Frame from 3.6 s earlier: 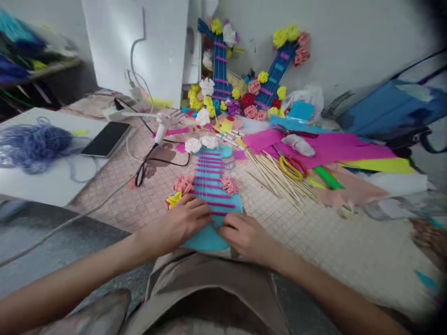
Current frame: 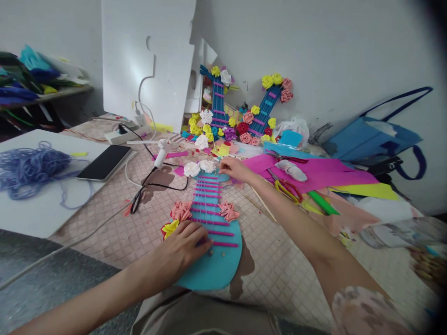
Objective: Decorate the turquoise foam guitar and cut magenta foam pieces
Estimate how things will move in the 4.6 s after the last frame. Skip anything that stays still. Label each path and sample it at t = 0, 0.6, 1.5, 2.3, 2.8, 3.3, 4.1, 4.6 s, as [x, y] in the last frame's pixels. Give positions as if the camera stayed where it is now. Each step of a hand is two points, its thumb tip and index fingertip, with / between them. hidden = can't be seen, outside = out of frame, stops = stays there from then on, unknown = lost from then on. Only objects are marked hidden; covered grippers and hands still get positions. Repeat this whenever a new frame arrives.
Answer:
white hot glue gun: [161, 154] [161, 154] [161, 154] [161, 154] [160, 147] [158, 135] [211, 143] [213, 146]
left hand: [200, 252]/[215, 248] [198, 250]/[214, 249] [200, 250]/[214, 247] [194, 236]/[214, 233] [169, 163]/[162, 163] [168, 147]/[166, 149] [209, 155]/[202, 159] [210, 156]/[203, 158]
right hand: [219, 172]/[222, 172] [215, 170]/[216, 171] [216, 168]/[217, 170] [218, 170]/[220, 173] [228, 188]/[230, 190] [230, 194]/[224, 193] [228, 199]/[224, 202] [229, 200]/[225, 203]

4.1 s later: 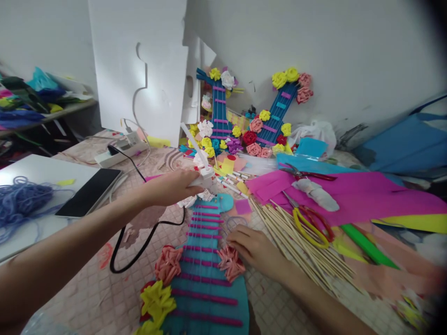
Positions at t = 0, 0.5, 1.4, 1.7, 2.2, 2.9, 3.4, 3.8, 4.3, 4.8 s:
white hot glue gun: [205, 173] [209, 176] [213, 179] [213, 178] [213, 180] [142, 157] [149, 162] [149, 165] stops
strand of blue-purple yarn: [212, 221] [212, 221] [212, 221] [212, 221] [212, 221] [212, 221] [212, 221] [213, 214] [212, 207] [211, 208]
left hand: [204, 188]/[196, 190] [205, 188]/[198, 188] [208, 188]/[200, 186] [207, 187]/[200, 186] [206, 190]/[200, 189] [151, 164]/[146, 162] [156, 172]/[150, 166] [160, 202]/[160, 198] [213, 209]/[212, 206] [206, 208]/[209, 211]
right hand: [231, 245]/[226, 247] [231, 245]/[228, 247] [231, 245]/[228, 247] [231, 245]/[228, 247] [231, 245]/[228, 247] [231, 241]/[225, 242] [238, 230]/[235, 234] [226, 202]/[223, 207] [217, 197]/[218, 199] [224, 194]/[225, 196]

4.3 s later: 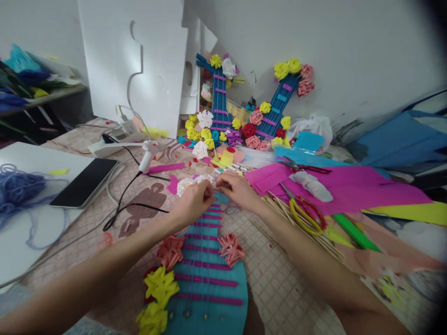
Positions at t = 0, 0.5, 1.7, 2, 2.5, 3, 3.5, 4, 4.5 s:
left hand: [213, 199]/[212, 196] [207, 198]/[209, 201] [213, 199]/[213, 200] [213, 198]/[213, 198] [213, 198]/[212, 199] [213, 198]/[214, 198] [211, 200]/[211, 201] [212, 201]/[211, 201] [214, 208]/[220, 202]
right hand: [217, 187]/[218, 189] [224, 185]/[225, 187] [226, 201]/[223, 200] [228, 204]/[223, 202] [230, 205]/[223, 200] [237, 210]/[227, 204] [239, 218]/[227, 214] [235, 225]/[226, 224] [235, 226]/[226, 225]

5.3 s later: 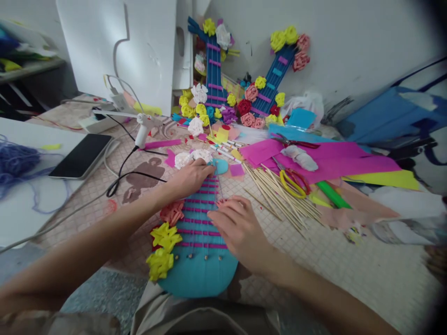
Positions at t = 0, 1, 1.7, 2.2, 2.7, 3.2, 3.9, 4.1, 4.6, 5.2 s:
strand of blue-purple yarn: [214, 187] [214, 190] [217, 175] [214, 169] [212, 169] [213, 167] [214, 172] [215, 172] [216, 174] [217, 177]
left hand: [205, 175]/[215, 172] [204, 175]/[214, 175] [198, 177]/[213, 170] [204, 179]/[210, 178] [203, 180]/[206, 179] [204, 178]/[205, 178] [202, 176]/[208, 174] stops
right hand: [216, 220]/[208, 219] [219, 234]/[212, 218] [223, 177]/[221, 177] [217, 167]/[215, 167] [216, 166]/[215, 166] [219, 161]/[219, 163] [220, 171]/[220, 172] [222, 173]/[220, 167] [225, 180]/[220, 177] [223, 184]/[218, 187]

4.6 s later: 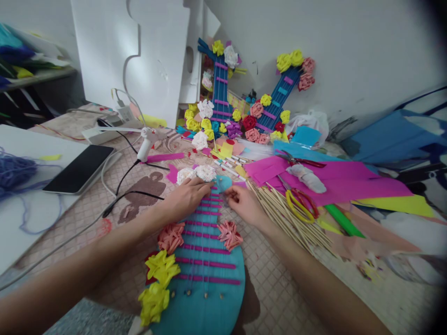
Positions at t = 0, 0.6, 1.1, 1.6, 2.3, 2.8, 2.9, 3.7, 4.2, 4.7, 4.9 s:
strand of blue-purple yarn: [220, 194] [221, 196] [221, 199] [220, 203] [219, 213] [218, 213] [213, 219] [212, 249] [211, 251] [209, 247] [209, 248]
left hand: [205, 197]/[211, 195] [205, 199]/[212, 195] [205, 202]/[214, 197] [208, 202]/[216, 197] [209, 205]/[222, 198] [211, 208]/[221, 201] [212, 209]/[221, 202] [208, 205]/[222, 201] [205, 207]/[221, 201] outside/[212, 291] outside/[213, 296]
right hand: [230, 200]/[224, 196] [227, 204]/[222, 207] [233, 207]/[227, 209] [229, 213]/[222, 213] [228, 221]/[222, 222] [223, 225]/[216, 221] [218, 234]/[211, 227] [212, 312]/[208, 296] [212, 314]/[210, 300] [214, 302]/[210, 295] [214, 303]/[209, 296]

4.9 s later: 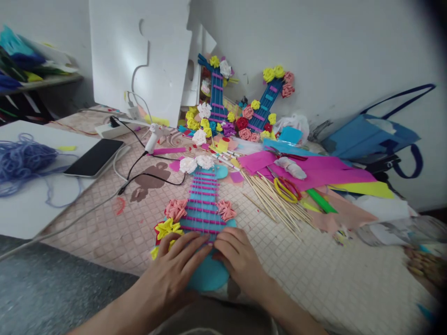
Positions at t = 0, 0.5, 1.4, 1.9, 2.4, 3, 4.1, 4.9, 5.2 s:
turquoise foam guitar: [203, 215] [203, 216] [203, 216] [203, 213] [204, 213] [203, 212] [203, 214] [204, 211] [204, 206]
strand of blue-purple yarn: [210, 216] [210, 217] [209, 221] [213, 216] [226, 196] [209, 216] [208, 221] [224, 204] [225, 191]
left hand: [200, 289]/[214, 248] [203, 287]/[214, 256] [198, 284]/[205, 261] [196, 278]/[201, 266] [197, 280]/[199, 258] [191, 280]/[195, 254] [198, 282]/[203, 254] [202, 277]/[203, 264] [198, 266]/[202, 256]
right hand: [215, 254]/[211, 250] [217, 251]/[210, 244] [215, 259]/[209, 244] [222, 228]/[214, 225] [242, 187]/[237, 184] [212, 240]/[209, 242] [212, 251]/[209, 253] [237, 203]/[231, 199] [236, 186]/[232, 187]

